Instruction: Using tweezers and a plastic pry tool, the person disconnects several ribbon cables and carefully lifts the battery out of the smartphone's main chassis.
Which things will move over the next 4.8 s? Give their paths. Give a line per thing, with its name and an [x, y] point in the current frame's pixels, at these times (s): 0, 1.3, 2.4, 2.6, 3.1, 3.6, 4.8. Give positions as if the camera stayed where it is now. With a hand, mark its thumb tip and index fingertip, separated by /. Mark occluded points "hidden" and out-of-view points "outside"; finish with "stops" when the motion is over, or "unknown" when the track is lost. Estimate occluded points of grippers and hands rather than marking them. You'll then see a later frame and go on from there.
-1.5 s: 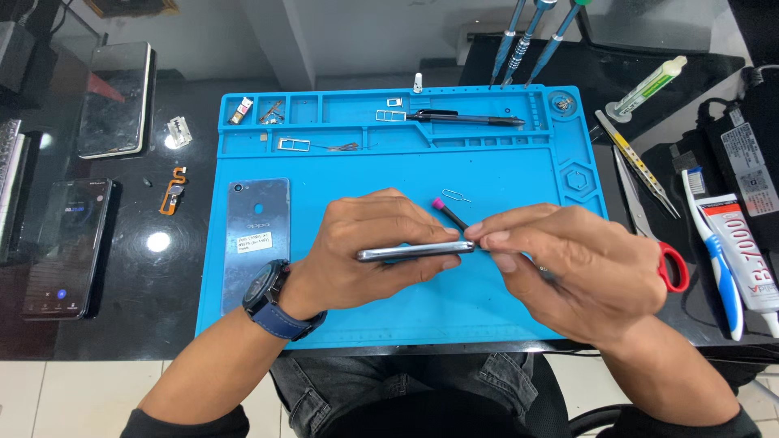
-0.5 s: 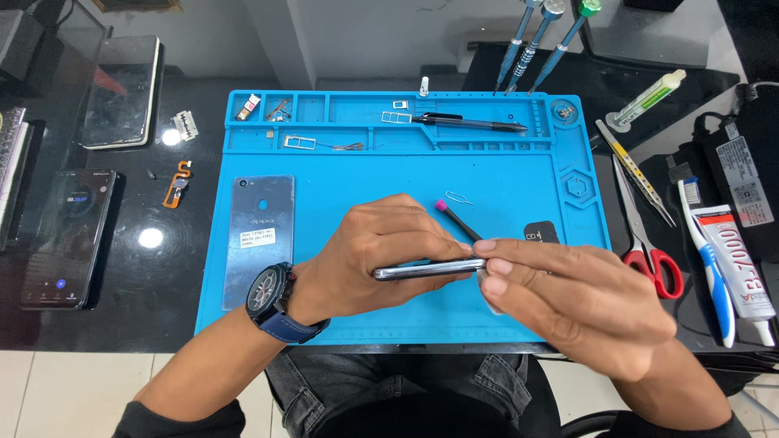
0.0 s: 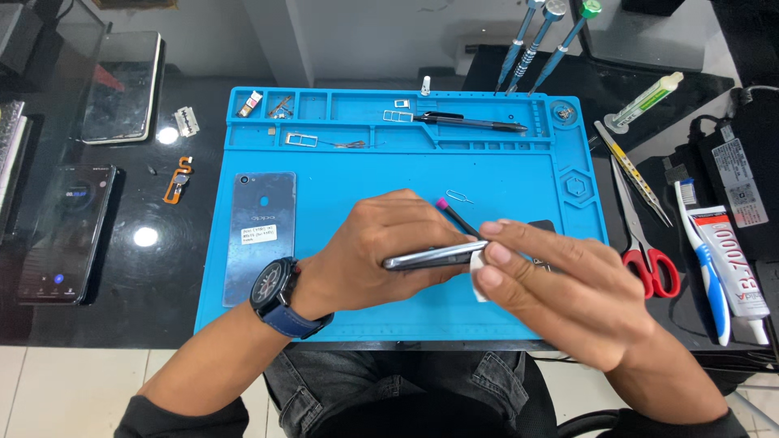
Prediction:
smartphone chassis with battery: [436, 259] [456, 261] [417, 223] [415, 228] [416, 229] [417, 239] [391, 240]
silver-blue phone frame: [436, 254] [456, 257] [419, 219] [417, 225] [418, 224] [419, 234] [391, 236]
triangular pry pick: [477, 275] [477, 288] [478, 236] [480, 238] [454, 238] [454, 241] [442, 238]
left hand: [466, 266]/[468, 252] [439, 250]/[457, 246] [380, 229]/[370, 224] [370, 227]/[362, 231] [381, 235]/[363, 237] [386, 252]/[366, 247] [356, 254]/[322, 250]
right hand: [482, 274]/[483, 268] [480, 282]/[481, 280] [476, 238]/[496, 235] [480, 242]/[494, 233] [458, 251]/[468, 242] [454, 253]/[484, 254] [447, 254]/[468, 247]

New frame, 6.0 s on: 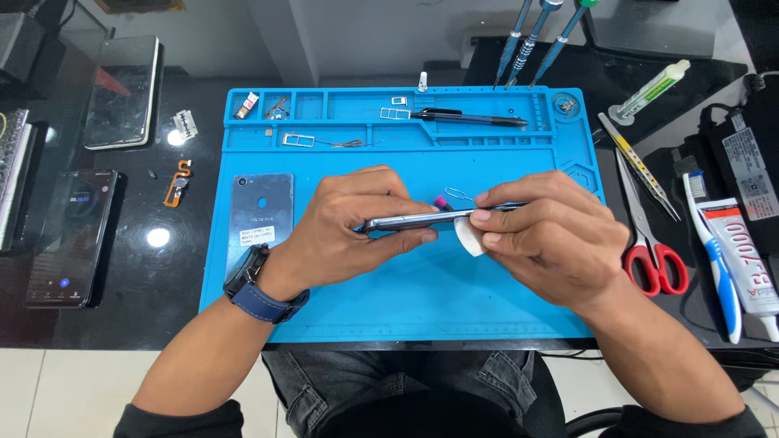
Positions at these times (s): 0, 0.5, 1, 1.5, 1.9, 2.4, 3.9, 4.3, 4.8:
smartphone chassis with battery: [432, 221] [440, 243] [401, 214] [417, 240] [425, 244] [420, 242] [413, 228] [398, 209] [442, 230]
silver-blue phone frame: [432, 218] [440, 240] [401, 210] [417, 237] [425, 240] [420, 238] [411, 206] [393, 188] [430, 207]
triangular pry pick: [469, 236] [454, 263] [470, 236] [499, 254] [504, 254] [500, 253] [493, 186] stops
left hand: [433, 239]/[438, 215] [445, 242]/[454, 225] [430, 230]/[399, 204] [438, 260]/[422, 232] [442, 260]/[427, 234] [442, 254]/[415, 235] [440, 246]/[400, 218] [422, 214]/[388, 205] [449, 242]/[432, 253]
right hand: [467, 235]/[494, 246] [454, 253]/[474, 265] [460, 236]/[488, 246] [500, 256]/[518, 247] [494, 262]/[513, 250] [488, 253]/[512, 250] [492, 196]/[485, 178] [443, 236]/[454, 192] [420, 283]/[453, 171]

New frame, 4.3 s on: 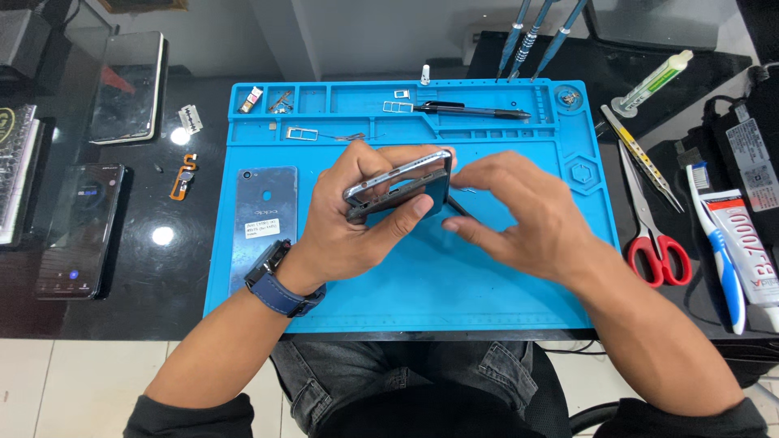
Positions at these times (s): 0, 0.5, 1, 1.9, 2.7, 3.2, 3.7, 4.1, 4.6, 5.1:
smartphone chassis with battery: [402, 198] [446, 221] [444, 237] [406, 234] [398, 239] stops
silver-blue phone frame: [397, 178] [432, 198] [370, 155] [281, 112] [320, 158] [340, 173] [362, 156] [334, 58] [310, 57] [236, 171]
left hand: [426, 203]/[392, 194] [452, 231]/[435, 243] [366, 256]/[374, 182] [162, 113]/[199, 35] [204, 112]/[283, 63] [228, 112]/[307, 71] [256, 97]/[299, 68] [254, 57]/[230, 63] [247, 48]/[228, 43] outside
right hand: [446, 228]/[457, 184] [424, 275]/[456, 163] [444, 233]/[447, 190] [427, 273]/[408, 241] [460, 256]/[412, 225] [449, 264]/[421, 234] [450, 217]/[444, 190] [464, 215]/[472, 193] [465, 241]/[490, 212] [482, 224]/[488, 212]

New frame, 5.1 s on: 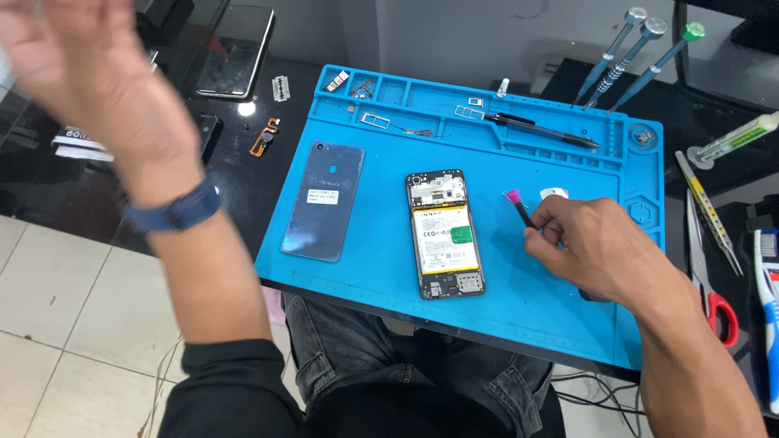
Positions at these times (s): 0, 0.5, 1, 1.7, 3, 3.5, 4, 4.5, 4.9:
silver-blue phone frame: [313, 140] [217, 236] [225, 215] [230, 208] stops
black screwdriver with pink cap: [527, 219] [561, 209] [649, 160] [637, 163] [658, 138] [710, 127] [741, 129] [772, 145] [757, 143]
left hand: outside [221, 283]/[160, 284] [243, 259]/[181, 253] [224, 130]/[254, 121] [367, 298]/[369, 293] [410, 320]/[411, 307] [441, 368]/[473, 362] [489, 405]/[501, 379] [418, 273]/[487, 200]
right hand: [529, 239]/[536, 229] [561, 210]/[574, 205] [628, 160]/[638, 149] [621, 153]/[634, 148] [651, 139]/[660, 137] [687, 136]/[701, 129] [698, 133]/[707, 125] [719, 144]/[724, 138] [722, 153]/[724, 143]

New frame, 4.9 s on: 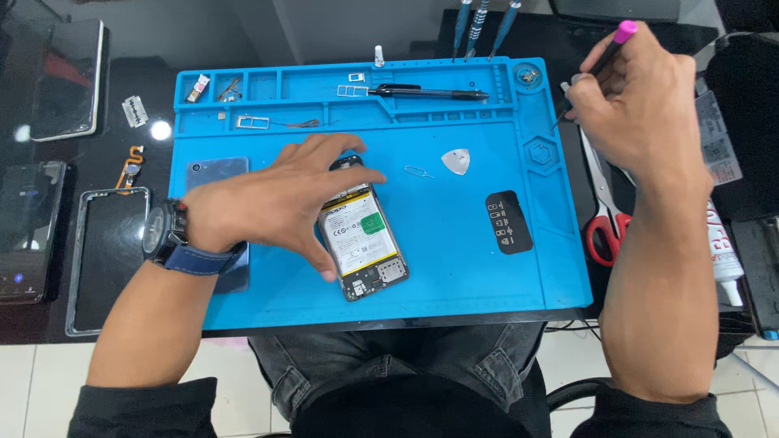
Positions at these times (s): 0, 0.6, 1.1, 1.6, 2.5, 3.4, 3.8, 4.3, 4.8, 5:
black screwdriver with pink cap: [594, 71] [557, 82] [503, 107] [464, 143] [436, 184] [427, 179] [418, 182] [411, 177] stops
left hand: [332, 281]/[383, 185] [404, 221]/[345, 143] [401, 236]/[366, 147] [362, 274]/[413, 196] [354, 279]/[393, 198] [355, 283]/[393, 191] [344, 271]/[381, 179] [329, 211]/[345, 174] [388, 229]/[358, 188] [389, 229]/[360, 188]
right hand: [589, 81]/[589, 71] [545, 87]/[554, 79] [492, 118]/[521, 40] [453, 150]/[466, 104] [429, 198]/[432, 155] [415, 193]/[426, 150] [403, 195]/[397, 156] [418, 178]/[397, 129] [405, 186]/[394, 149] [411, 179]/[397, 131]

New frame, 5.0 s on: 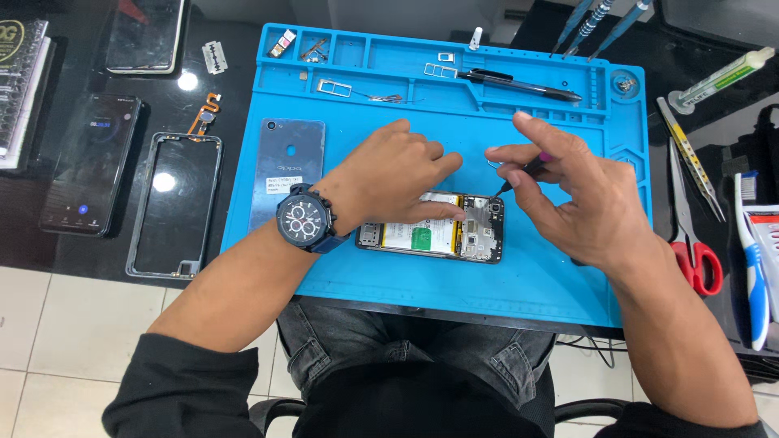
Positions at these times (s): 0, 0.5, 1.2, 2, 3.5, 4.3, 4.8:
right hand: [514, 173]/[524, 121] [511, 178]/[520, 122] [515, 185]/[523, 120] [501, 192]/[512, 128] [499, 200]/[518, 122] [519, 186]/[526, 122] [520, 186]/[531, 124]

